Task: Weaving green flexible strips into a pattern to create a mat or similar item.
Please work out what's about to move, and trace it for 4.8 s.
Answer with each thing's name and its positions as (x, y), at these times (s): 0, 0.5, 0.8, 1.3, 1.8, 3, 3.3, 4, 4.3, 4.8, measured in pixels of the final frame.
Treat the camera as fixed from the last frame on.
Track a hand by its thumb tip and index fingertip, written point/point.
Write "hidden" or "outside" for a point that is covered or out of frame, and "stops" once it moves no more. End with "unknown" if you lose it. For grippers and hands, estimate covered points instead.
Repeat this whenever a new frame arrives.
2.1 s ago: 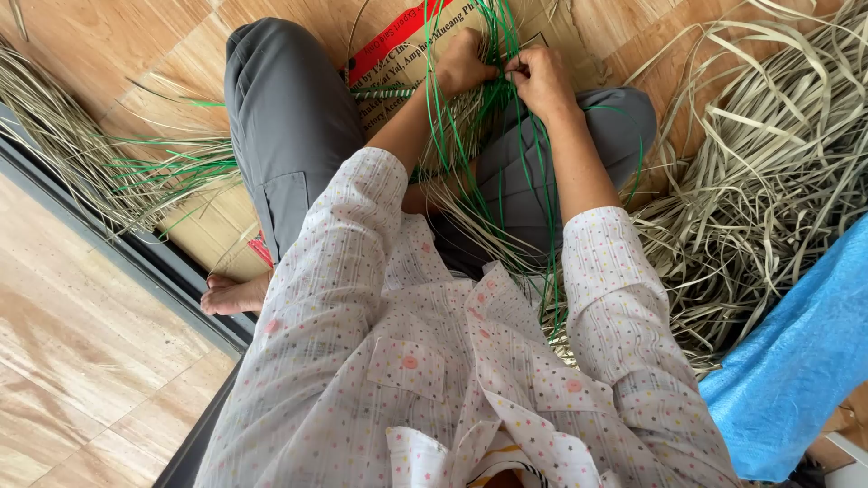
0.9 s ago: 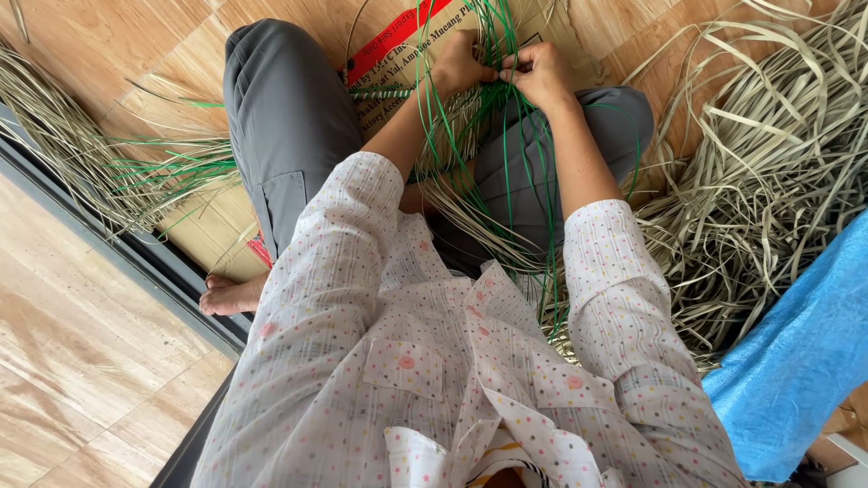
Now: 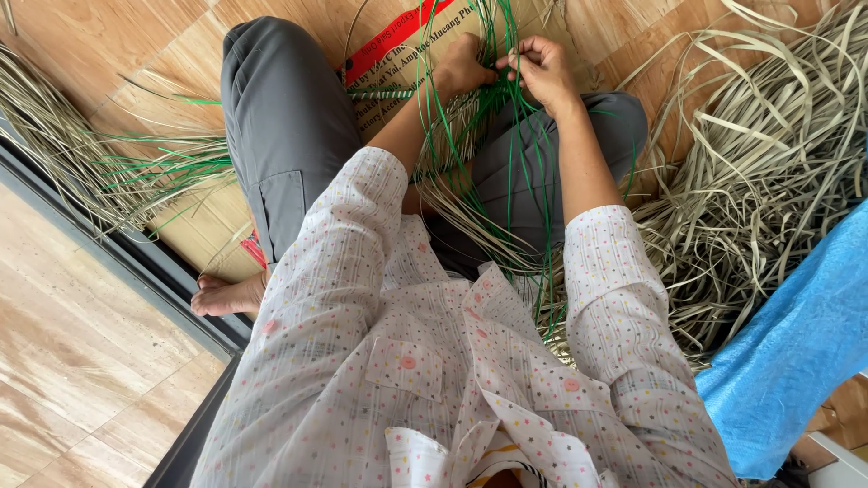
left hand: (497, 78)/(477, 59) (492, 77)/(475, 62) (495, 79)/(479, 63) (497, 85)/(467, 63) (498, 82)/(468, 67) (495, 81)/(489, 75) (495, 84)/(483, 81) stops
right hand: (509, 54)/(512, 57) (495, 68)/(501, 65) (496, 95)/(502, 84) (499, 55)/(513, 74) (496, 61)/(494, 63) (501, 56)/(505, 63) (499, 49)/(512, 64) (505, 54)/(500, 39) (490, 72)/(492, 69) (491, 70)/(502, 75)

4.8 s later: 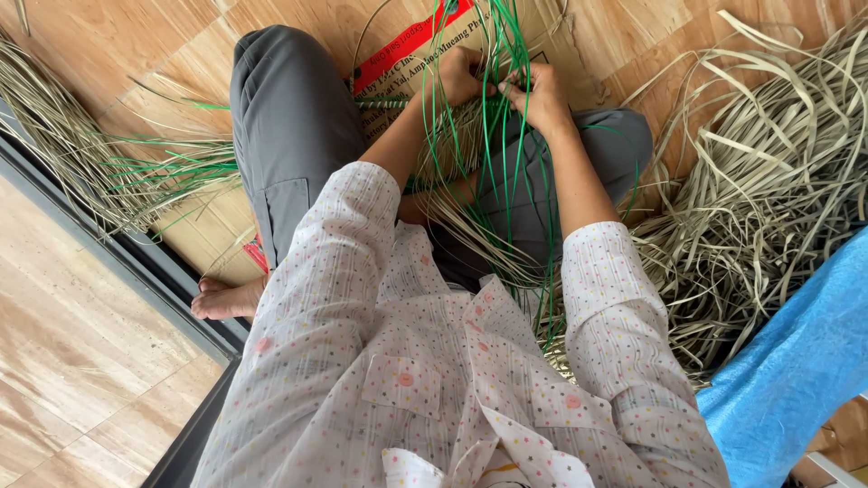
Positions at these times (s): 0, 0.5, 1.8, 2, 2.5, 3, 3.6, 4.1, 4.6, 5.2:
bunch of green weaving strips: (505, 81) (502, 86) (498, 84) (499, 83) (516, 93) (516, 89) (505, 86) (525, 84) (503, 92) (510, 90)
left hand: (495, 93)/(488, 85) (498, 95)/(484, 91) (497, 72)/(492, 75) (495, 77)/(498, 70) (495, 98)/(495, 84) (501, 85)/(487, 85) (496, 92)/(481, 89) (494, 91)/(491, 84) (484, 87)/(487, 82) (486, 98)/(478, 86)
right hand: (498, 82)/(510, 86) (501, 79)/(513, 67) (500, 93)/(502, 90) (497, 87)/(510, 96) (514, 50)/(512, 57) (507, 51)/(507, 79) (492, 76)/(493, 76) (523, 62)/(517, 56) (492, 115)/(515, 114) (489, 89)/(491, 76)

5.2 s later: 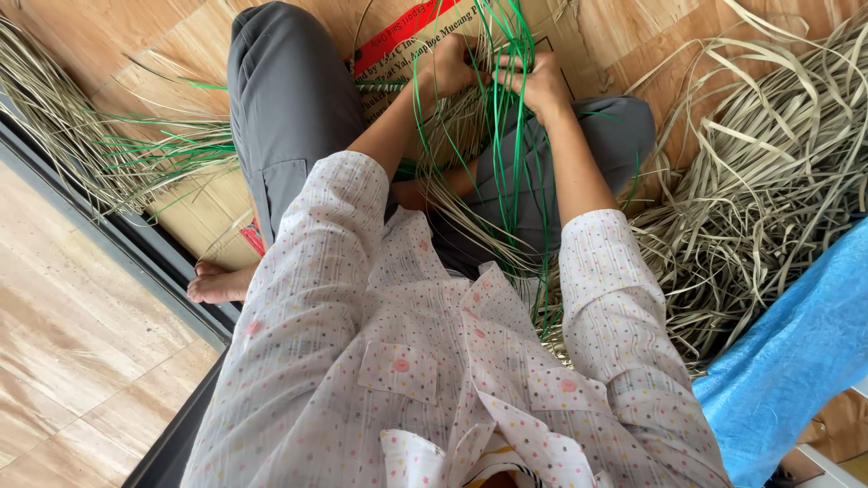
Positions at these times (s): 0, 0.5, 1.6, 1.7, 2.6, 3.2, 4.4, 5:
bunch of green weaving strips: (513, 73) (508, 69) (538, 79) (533, 80) (510, 85) (545, 92) (531, 86) (523, 92)
left hand: (489, 82)/(480, 69) (483, 79)/(483, 67) (495, 81)/(477, 49) (487, 79)/(480, 72) (494, 85)/(477, 72) (500, 94)/(498, 83) (500, 89)/(505, 82) (495, 78)/(494, 71)
right hand: (492, 72)/(494, 58) (499, 57)/(493, 63) (532, 55)/(545, 79) (529, 55)/(522, 76) (494, 103)/(521, 107) (520, 66)/(513, 70) (501, 69)/(508, 70) (503, 78)/(510, 77)

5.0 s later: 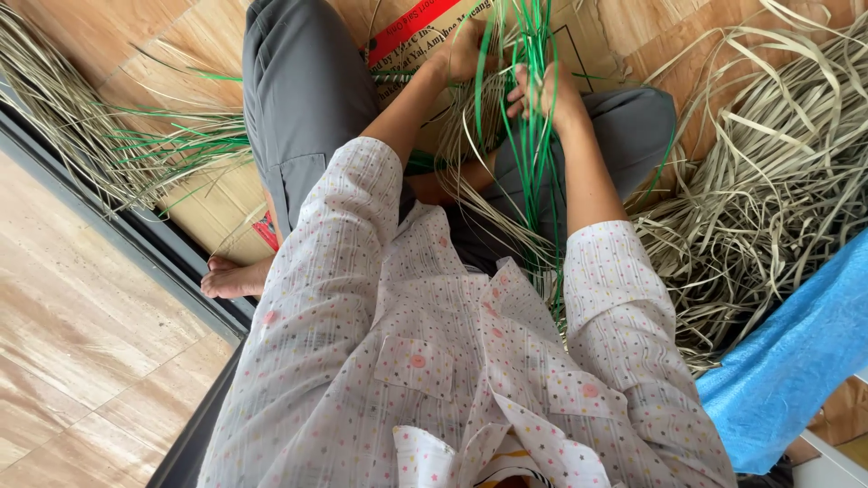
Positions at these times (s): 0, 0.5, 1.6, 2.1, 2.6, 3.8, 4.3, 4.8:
bunch of green weaving strips: (534, 79) (544, 79) (540, 76) (527, 84) (515, 75) (541, 84) (530, 71) (510, 75)
left hand: (504, 64)/(503, 56) (502, 65)/(491, 58) (512, 68)/(513, 65) (489, 56)/(489, 55) (490, 61)/(483, 61) (494, 75)/(483, 73) (491, 78)/(491, 70) (471, 60)/(478, 60)
right hand: (514, 63)/(520, 62) (519, 63)/(521, 73) (514, 54)/(514, 54) (507, 79)/(531, 69) (492, 75)/(524, 77) (516, 64)/(510, 67) (510, 49)/(503, 53) (506, 101)/(527, 94)

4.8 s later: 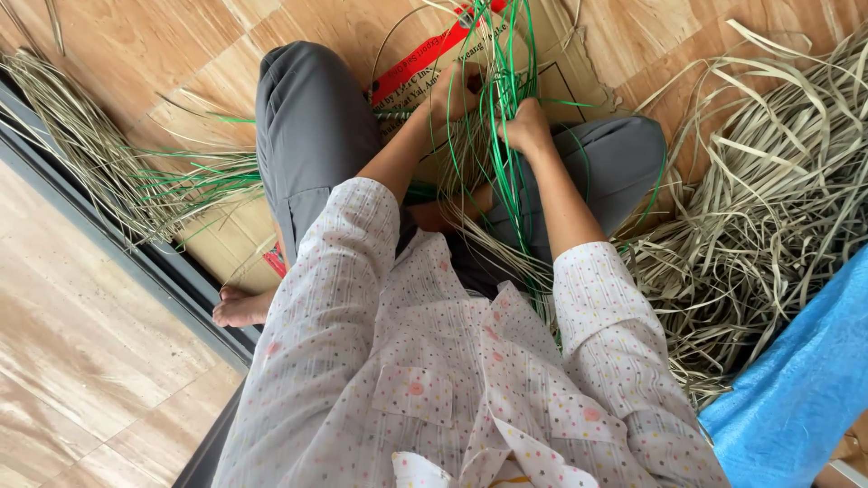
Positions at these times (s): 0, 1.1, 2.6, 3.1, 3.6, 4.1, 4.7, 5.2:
bunch of green weaving strips: (506, 103) (532, 94) (531, 87) (536, 100) (531, 90) (524, 80) (515, 95) (524, 94)
left hand: (470, 91)/(476, 91) (497, 88)/(479, 87) (507, 74)/(506, 82) (491, 96)/(498, 88) (497, 86)/(489, 88) (501, 83)/(490, 90) (485, 83)/(481, 79) (489, 82)/(481, 80)
right hand: (504, 128)/(523, 120) (520, 65)/(517, 72) (502, 80)/(505, 71) (494, 95)/(500, 109) (498, 87)/(503, 93) (495, 72)/(497, 74) (500, 107)/(488, 105) (494, 95)/(498, 102)

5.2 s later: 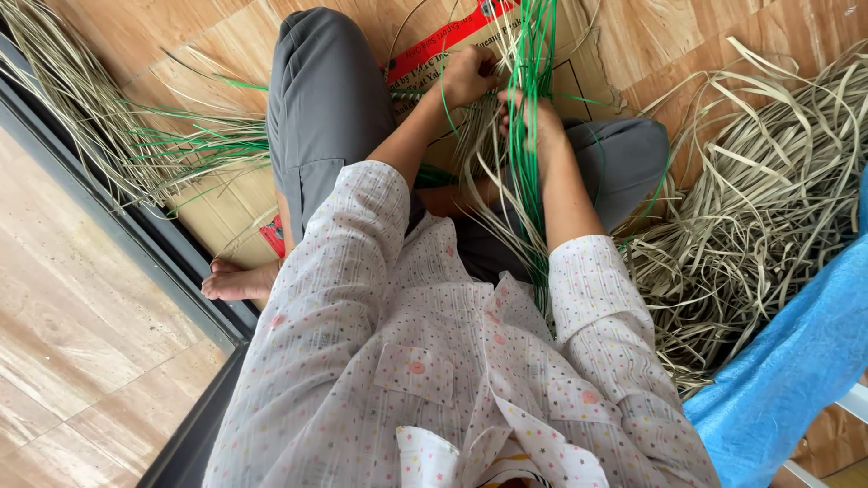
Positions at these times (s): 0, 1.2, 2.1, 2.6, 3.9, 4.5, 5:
bunch of green weaving strips: (529, 95) (535, 84) (535, 79) (538, 83) (519, 81) (532, 76) (534, 80)
left hand: (494, 81)/(486, 78) (501, 76)/(494, 81) (500, 69)/(487, 74) (489, 84)/(481, 82) (476, 88)/(482, 83) stops
right hand: (499, 94)/(503, 100) (503, 64)/(501, 64) (508, 64)/(511, 69) (499, 62)/(509, 86) (499, 68)/(497, 69) (510, 52)/(496, 53) (514, 56)/(500, 55)

